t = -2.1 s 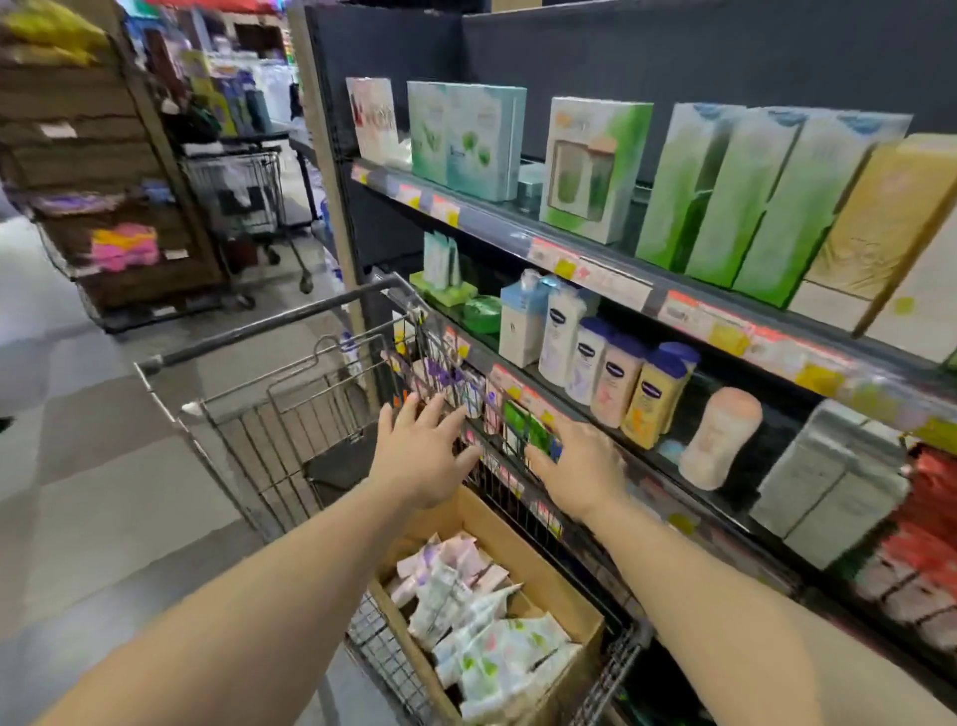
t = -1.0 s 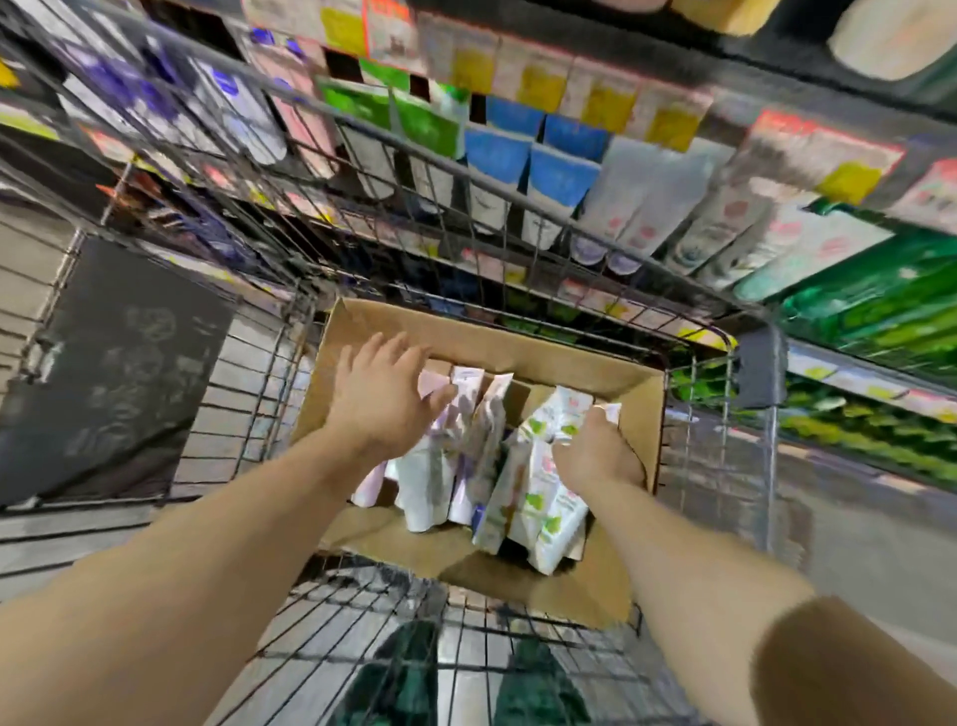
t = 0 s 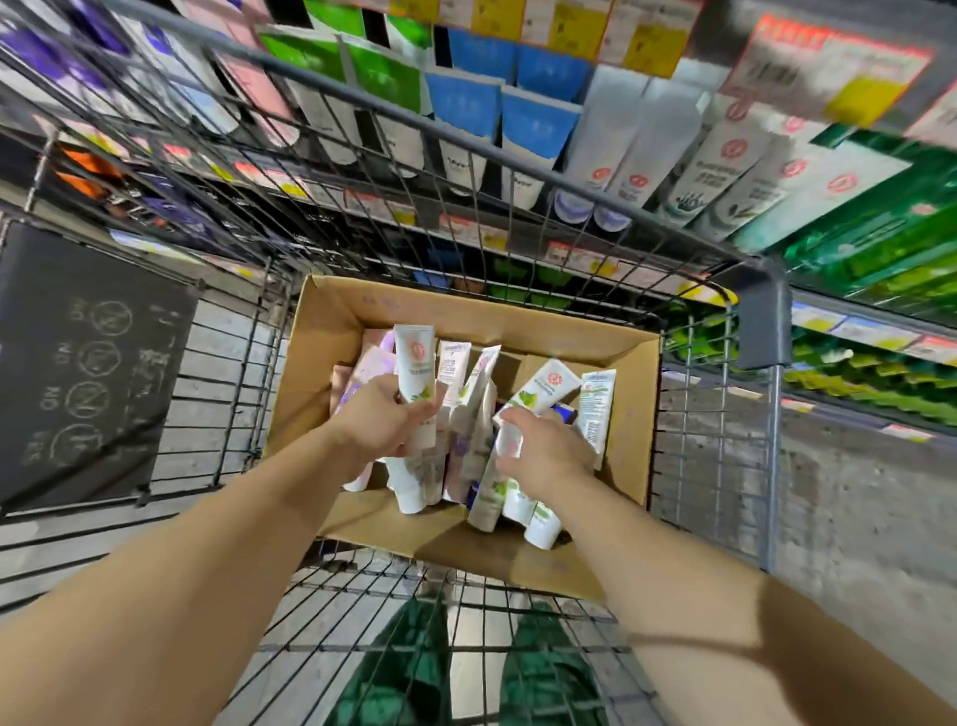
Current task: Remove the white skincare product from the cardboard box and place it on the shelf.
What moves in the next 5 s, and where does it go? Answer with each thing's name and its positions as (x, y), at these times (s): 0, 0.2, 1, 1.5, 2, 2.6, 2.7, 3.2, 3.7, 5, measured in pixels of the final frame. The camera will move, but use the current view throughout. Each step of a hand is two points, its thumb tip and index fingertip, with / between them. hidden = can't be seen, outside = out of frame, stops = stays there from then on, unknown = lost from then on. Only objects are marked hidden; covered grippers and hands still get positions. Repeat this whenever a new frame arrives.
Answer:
white tube with green leaf print: (417, 383) (422, 394) (508, 314) hidden hidden hidden hidden hidden hidden hidden
white tube with green leaf print: (523, 486) (527, 482) (550, 324) outside hidden hidden hidden hidden hidden hidden
left hand: (440, 394)/(435, 399) (442, 413)/(431, 402) (540, 345)/(555, 334) unknown
right hand: (497, 452)/(503, 411) (496, 460)/(500, 434) (532, 323)/(509, 333) outside unknown

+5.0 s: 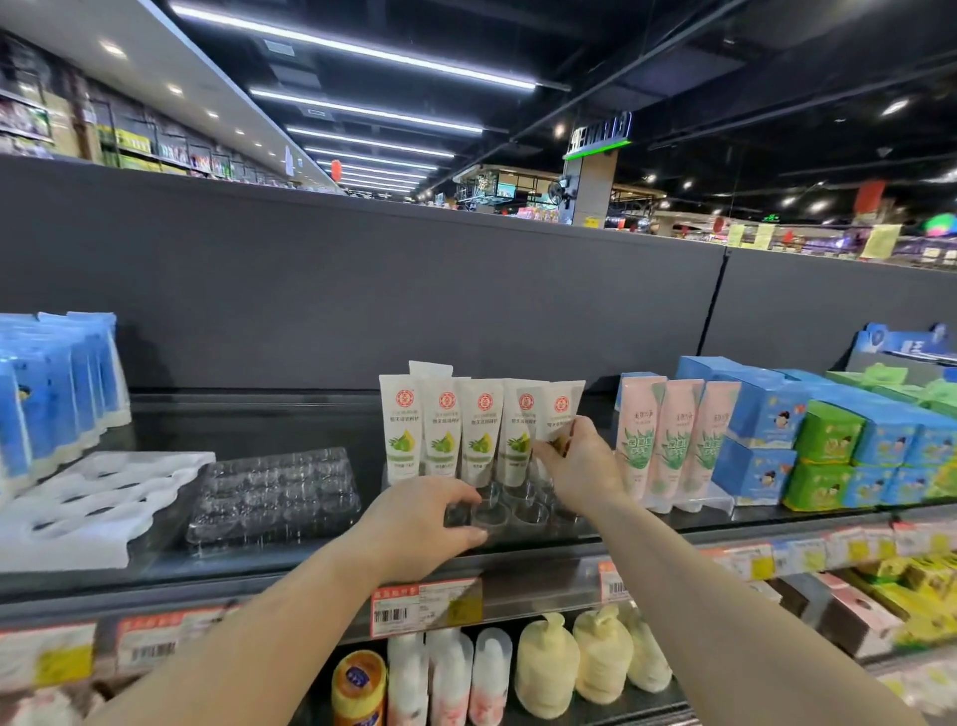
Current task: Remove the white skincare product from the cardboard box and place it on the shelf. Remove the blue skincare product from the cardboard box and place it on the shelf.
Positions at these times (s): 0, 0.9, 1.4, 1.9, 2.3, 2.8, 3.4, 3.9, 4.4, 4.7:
left hand: (487, 525)/(488, 485) (482, 525)/(485, 485) (141, 596)/(143, 559) unknown
right hand: (538, 442)/(555, 429) (523, 478)/(543, 432) (218, 543)/(246, 503) unknown

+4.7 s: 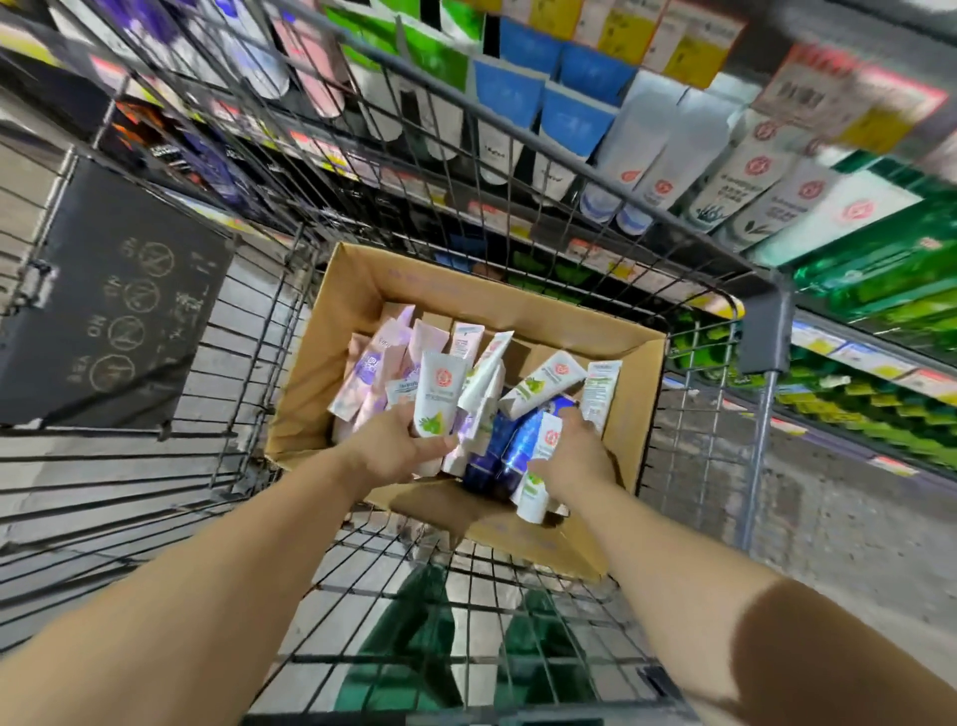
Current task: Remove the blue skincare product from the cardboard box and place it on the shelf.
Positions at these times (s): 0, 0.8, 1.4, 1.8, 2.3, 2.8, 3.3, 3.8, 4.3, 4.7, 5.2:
white tube with green leaf print: (540, 470) outside hidden hidden hidden hidden hidden hidden hidden hidden hidden
left hand: (461, 435)/(456, 430) outside unknown
right hand: (533, 460)/(558, 413) outside unknown

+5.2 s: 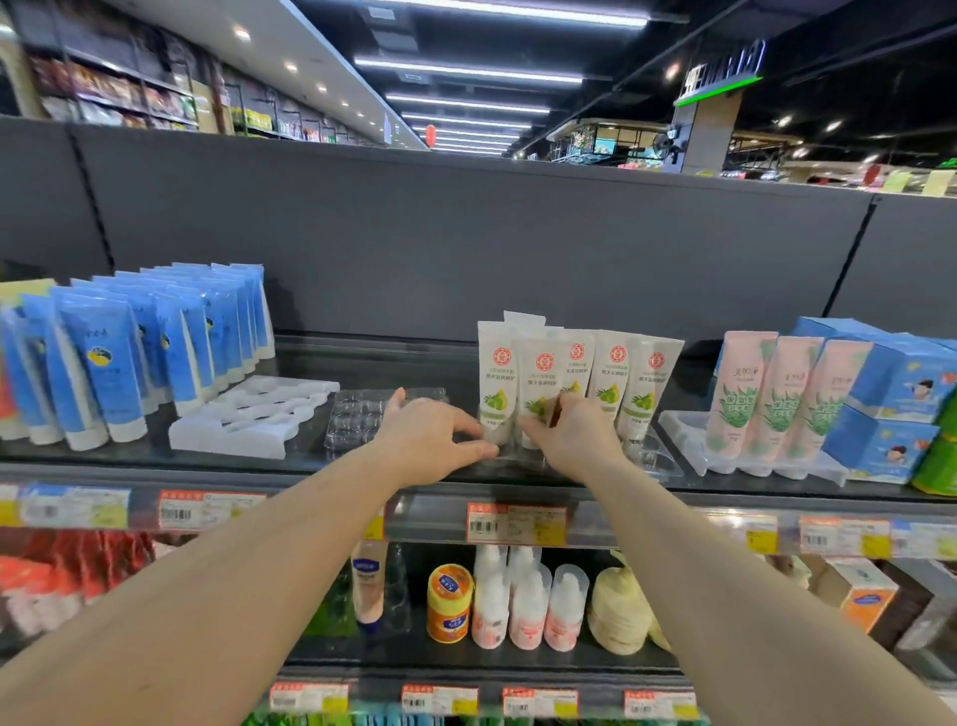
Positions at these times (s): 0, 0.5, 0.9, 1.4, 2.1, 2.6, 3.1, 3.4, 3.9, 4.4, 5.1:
left hand: (495, 435)/(489, 427) (279, 442)/(272, 430) outside outside outside outside outside outside outside outside outside
right hand: (522, 416)/(541, 416) (355, 417)/(380, 411) outside outside outside outside outside outside outside outside outside

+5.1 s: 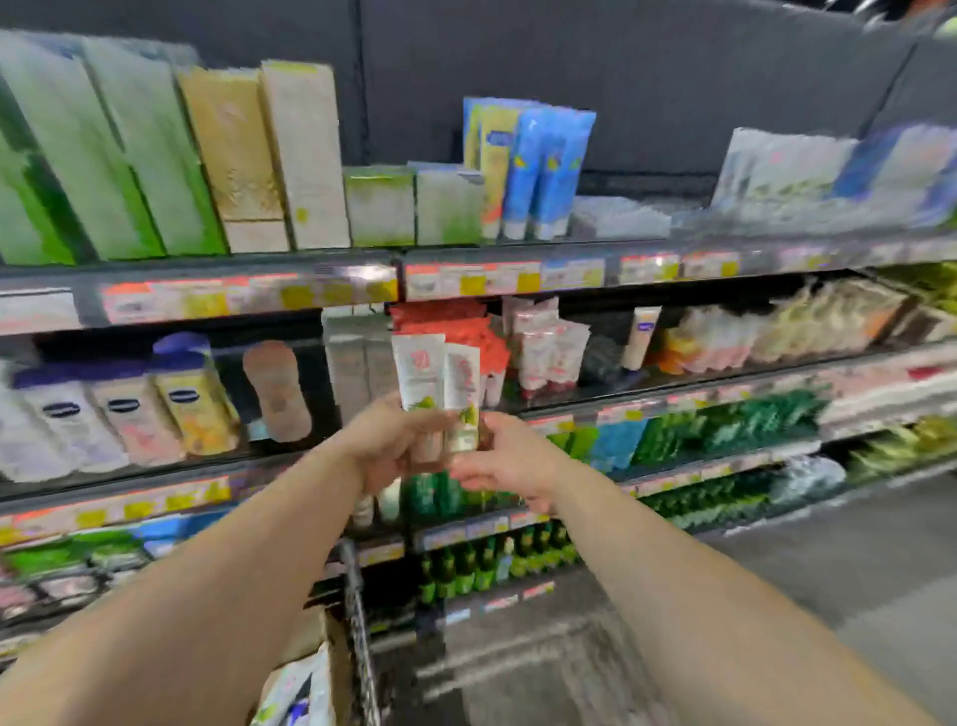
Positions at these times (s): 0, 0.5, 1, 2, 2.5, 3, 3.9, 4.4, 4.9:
white tube with green leaf print: (422, 394) (826, 236) (826, 154) (832, 163) (849, 157) (879, 151) (856, 174) (895, 165) hidden
white tube with green leaf print: (462, 397) (939, 251) (930, 171) (867, 159) (877, 162) (877, 162) (877, 162) (877, 162) hidden
left hand: (461, 420)/(458, 401) (827, 270)/(821, 252) (827, 181)/(824, 166) (812, 186)/(808, 174) (828, 182)/(823, 164) (843, 186)/(829, 178) (832, 210)/(803, 200) (802, 212)/(769, 201) (539, 463)/(433, 417)
right hand: (450, 473)/(447, 440) (855, 294)/(857, 290) (864, 201)/(874, 198) (802, 201)/(808, 180) (816, 192)/(820, 176) (851, 175)/(844, 165) (825, 203)/(828, 191) (842, 194)/(834, 186) (539, 429)/(492, 366)

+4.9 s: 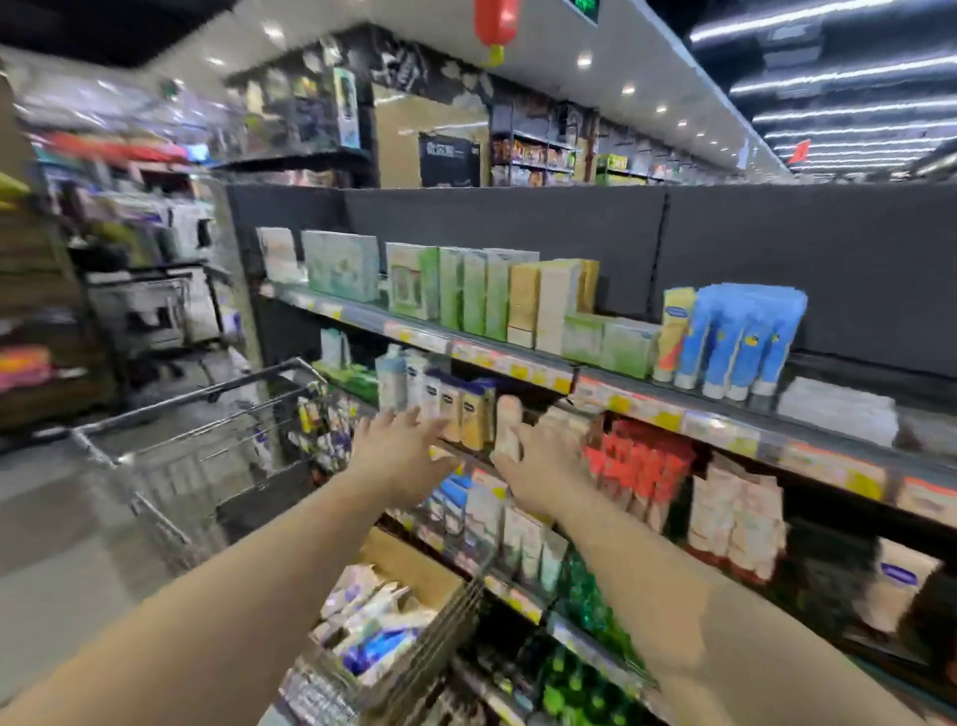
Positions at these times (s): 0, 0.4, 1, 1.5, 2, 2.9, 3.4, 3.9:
white tube with green leaf print: hidden (401, 623) (401, 623) (401, 623) (404, 619) (339, 575) (426, 481) (733, 537)
white tube with green leaf print: hidden hidden hidden (358, 653) (358, 653) (360, 651) (426, 481) (769, 556)
left hand: (463, 452)/(447, 412) (322, 446)/(310, 415) (356, 448)/(354, 429) (350, 544)/(353, 533) (350, 571)/(352, 568) (343, 563)/(346, 569) (418, 479)/(425, 489) (715, 550)/(742, 556)
right hand: (490, 450)/(510, 422) (346, 440)/(365, 416) (375, 453)/(392, 441) (383, 578)/(397, 592) (381, 609)/(416, 617) (358, 612)/(371, 624) (405, 495)/(418, 495) (717, 576)/(745, 570)

